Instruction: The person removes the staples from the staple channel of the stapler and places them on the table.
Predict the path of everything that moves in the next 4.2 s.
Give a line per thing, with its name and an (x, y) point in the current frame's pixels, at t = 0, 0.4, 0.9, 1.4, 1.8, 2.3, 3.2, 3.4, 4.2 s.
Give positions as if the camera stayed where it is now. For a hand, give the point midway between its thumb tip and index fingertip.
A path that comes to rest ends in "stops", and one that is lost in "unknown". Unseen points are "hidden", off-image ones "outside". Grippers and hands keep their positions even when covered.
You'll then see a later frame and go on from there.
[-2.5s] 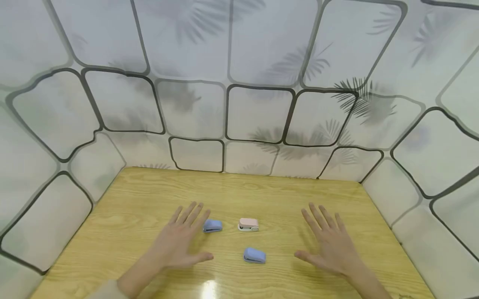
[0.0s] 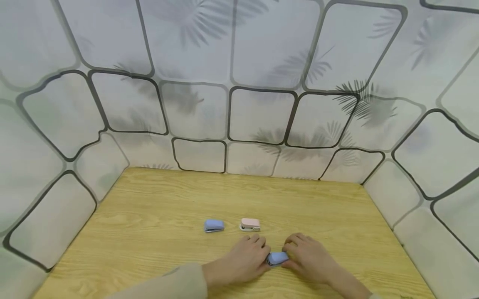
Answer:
small blue stapler: (278, 258) (286, 255) (293, 247) (300, 241) (300, 242) (299, 243) (299, 242) stops
left hand: (269, 261) (278, 258) (285, 250) (292, 245) stops
right hand: (281, 258) (289, 254) (296, 247) (303, 240) (302, 241) (300, 243) (300, 242) (300, 241) (303, 236)

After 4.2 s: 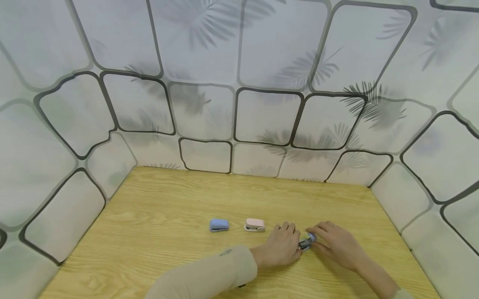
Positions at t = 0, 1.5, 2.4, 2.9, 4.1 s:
right hand: (309, 238) (318, 227) (320, 231) (311, 237) (304, 243)

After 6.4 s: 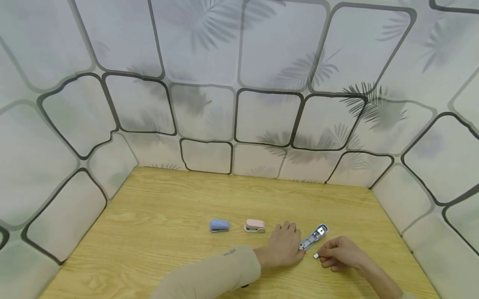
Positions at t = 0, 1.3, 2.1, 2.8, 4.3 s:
small pink stapler: (254, 226) (254, 226) (255, 226) (254, 228) (260, 239)
left hand: (299, 245) (263, 236) (247, 223) (248, 227) (255, 243)
right hand: (318, 255) (296, 232) (260, 226) (258, 227) (263, 239)

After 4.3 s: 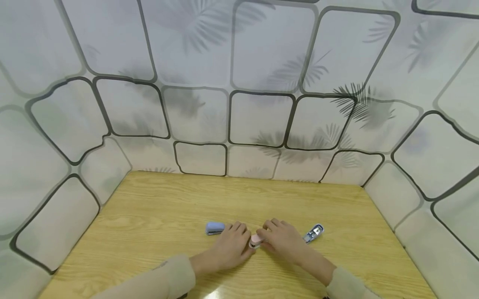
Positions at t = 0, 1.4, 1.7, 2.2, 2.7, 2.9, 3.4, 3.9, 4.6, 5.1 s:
small pink stapler: (256, 240) (258, 239) (260, 238) (263, 238) (265, 235) (267, 233) (270, 230) stops
left hand: (251, 244) (251, 244) (251, 245) (251, 245) (253, 244) (255, 243) (259, 240) stops
right hand: (259, 240) (261, 234) (265, 232) (270, 229) (275, 227) (277, 225) (280, 222) (282, 221) (287, 228) (274, 233)

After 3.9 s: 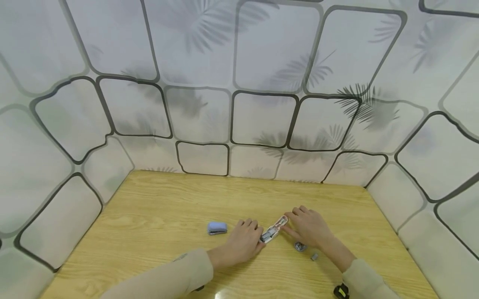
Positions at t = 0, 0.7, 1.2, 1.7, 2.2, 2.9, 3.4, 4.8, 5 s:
strip of metal staples: hidden hidden hidden hidden hidden hidden (271, 231) (272, 253) (271, 255)
right hand: (284, 222) (289, 229) (276, 233) (269, 234) (268, 235) (267, 236) (271, 235) (273, 252) (272, 254)

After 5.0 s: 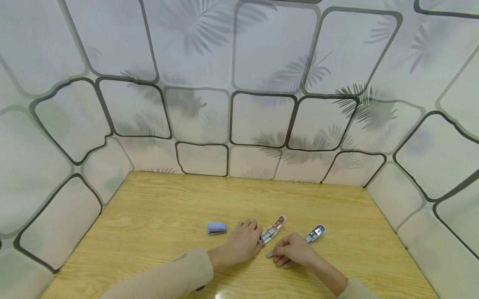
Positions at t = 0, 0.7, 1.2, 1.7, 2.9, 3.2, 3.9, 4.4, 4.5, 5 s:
small blue stapler: (217, 228) (217, 228) (217, 228) (218, 227) (217, 229) (218, 232) (221, 237) stops
left hand: (261, 240) (260, 240) (244, 238) (220, 229) (210, 231) (212, 235) (214, 242) stops
right hand: (272, 254) (271, 253) (262, 241) (241, 229) (222, 229) (223, 231) (226, 235) (223, 236) stops

